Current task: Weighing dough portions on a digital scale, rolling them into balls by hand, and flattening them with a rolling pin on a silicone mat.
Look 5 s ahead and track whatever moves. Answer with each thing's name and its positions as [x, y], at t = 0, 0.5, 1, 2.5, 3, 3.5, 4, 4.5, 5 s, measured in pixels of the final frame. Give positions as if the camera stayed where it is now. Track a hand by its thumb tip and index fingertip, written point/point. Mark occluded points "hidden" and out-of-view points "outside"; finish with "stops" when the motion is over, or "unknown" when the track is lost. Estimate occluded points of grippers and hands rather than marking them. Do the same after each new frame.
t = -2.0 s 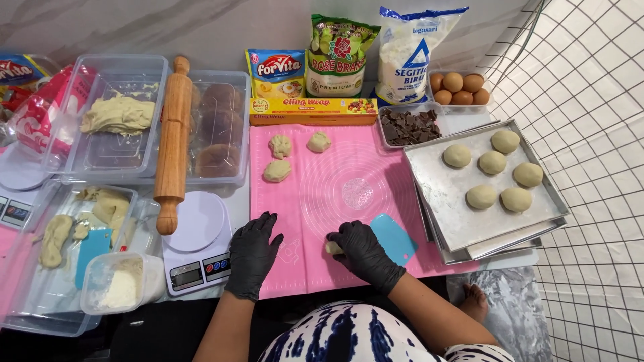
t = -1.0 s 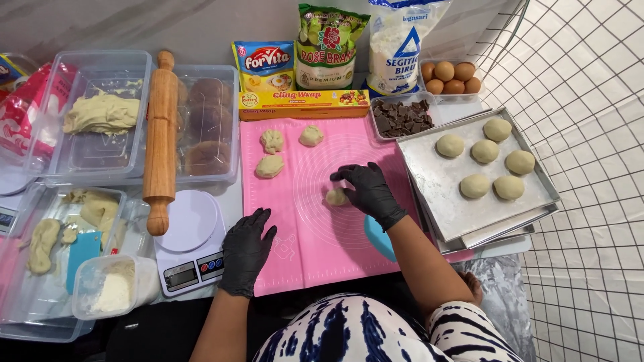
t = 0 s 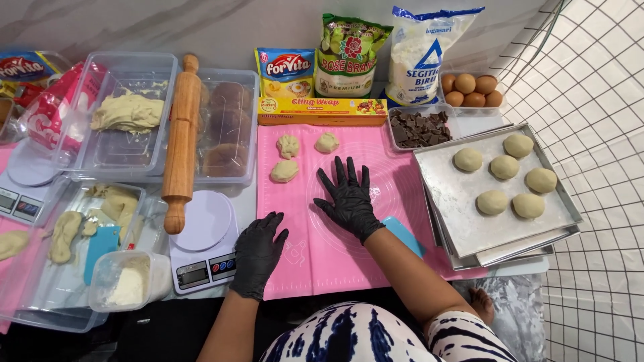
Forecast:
small pale dough ball: hidden hidden hidden [361, 215] [367, 211] [384, 206] [371, 209] [345, 218] [336, 220]
right hand: [316, 201]/[318, 172] [311, 215]/[315, 179] [312, 231]/[310, 191] [363, 190]/[357, 169] [366, 185]/[369, 152] [431, 182]/[414, 122] [357, 184]/[352, 150] [352, 180]/[354, 143] [339, 231]/[325, 204]

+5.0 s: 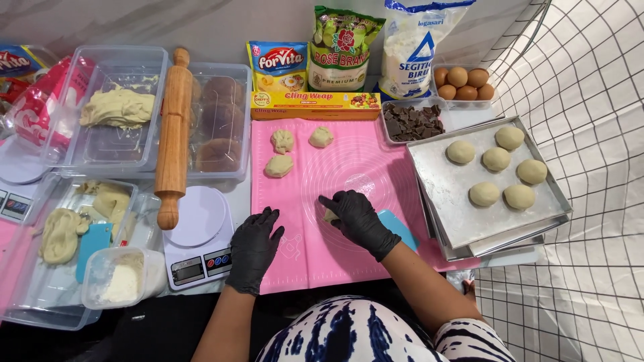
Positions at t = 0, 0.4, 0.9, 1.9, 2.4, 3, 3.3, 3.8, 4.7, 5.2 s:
small pale dough ball: [331, 214] [338, 224] [338, 218] [341, 204] [344, 213] [343, 210] [340, 210] [333, 208] [328, 213] [335, 217]
right hand: [334, 225]/[320, 198] [336, 225]/[340, 212] [339, 222]/[338, 206] [337, 206]/[333, 184] [349, 214]/[350, 210] [356, 208]/[346, 192] [336, 209]/[341, 190] [328, 210]/[325, 193] [333, 211]/[336, 217] [340, 227]/[329, 194]

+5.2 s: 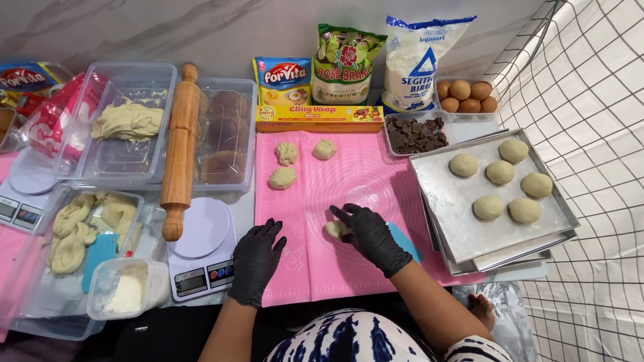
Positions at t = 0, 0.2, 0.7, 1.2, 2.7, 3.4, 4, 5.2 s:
small pale dough ball: [337, 230] [329, 234] [359, 207] [344, 216] [337, 219] [351, 215] [357, 202] [390, 200]
right hand: [343, 240]/[331, 207] [328, 237]/[328, 222] [351, 212]/[364, 179] [336, 229]/[339, 197] [325, 227]/[332, 195] [349, 205]/[340, 192] [374, 187]/[351, 179] [402, 178]/[381, 170]

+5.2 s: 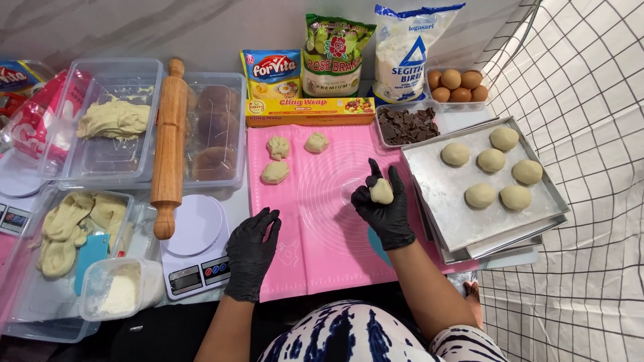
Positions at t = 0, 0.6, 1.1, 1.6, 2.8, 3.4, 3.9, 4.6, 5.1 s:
small pale dough ball: [381, 191] [371, 188] [381, 196] [372, 172] [384, 194] [385, 187] [381, 193] [386, 195] [387, 187]
right hand: [393, 169]/[372, 162] [384, 172]/[364, 154] [395, 171]/[379, 172] [384, 167]/[370, 158] [398, 169]/[388, 174] [400, 166]/[383, 157] [393, 171]/[379, 178] [399, 169]/[384, 179] [402, 166]/[382, 161]

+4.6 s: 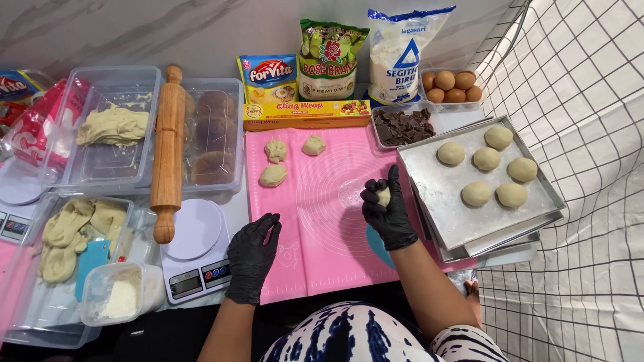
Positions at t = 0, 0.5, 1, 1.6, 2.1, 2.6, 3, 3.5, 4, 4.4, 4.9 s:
small pale dough ball: [382, 196] [383, 188] [382, 197] [375, 193] [363, 183] [378, 198] [359, 180] [377, 200] [377, 192] [377, 204] [373, 185]
right hand: [394, 170]/[380, 180] [397, 166]/[378, 162] [394, 176]/[384, 187] [392, 170]/[373, 167] [374, 167]/[367, 153] [387, 172]/[374, 176] [370, 181]/[362, 158] [383, 176]/[375, 184] [388, 170]/[369, 162] [382, 177]/[377, 192] [381, 169]/[363, 163]

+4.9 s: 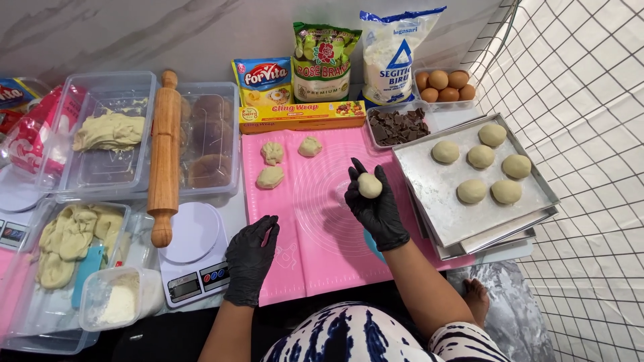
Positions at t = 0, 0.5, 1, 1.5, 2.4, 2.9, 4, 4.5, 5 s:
small pale dough ball: [369, 185] [363, 191] [336, 213] [336, 216] [337, 223] stops
wooden rolling pin: [165, 154] [165, 154] [165, 154] [165, 154] [166, 151] [233, 162] [315, 215] [323, 222] [327, 236]
left hand: [280, 232]/[273, 217] [278, 231]/[273, 218] [278, 231]/[273, 218] [257, 219]/[254, 206] [188, 188]/[144, 174] [225, 229]/[189, 196] [287, 247]/[287, 208] [295, 257]/[290, 217] [298, 262]/[298, 234]
right hand: [376, 170]/[359, 164] [378, 173]/[355, 170] [329, 197]/[331, 173] [297, 235]/[297, 202] [344, 211]/[340, 186] [378, 203]/[375, 174] [336, 199]/[331, 180] [344, 222]/[338, 195] [353, 244]/[347, 216]

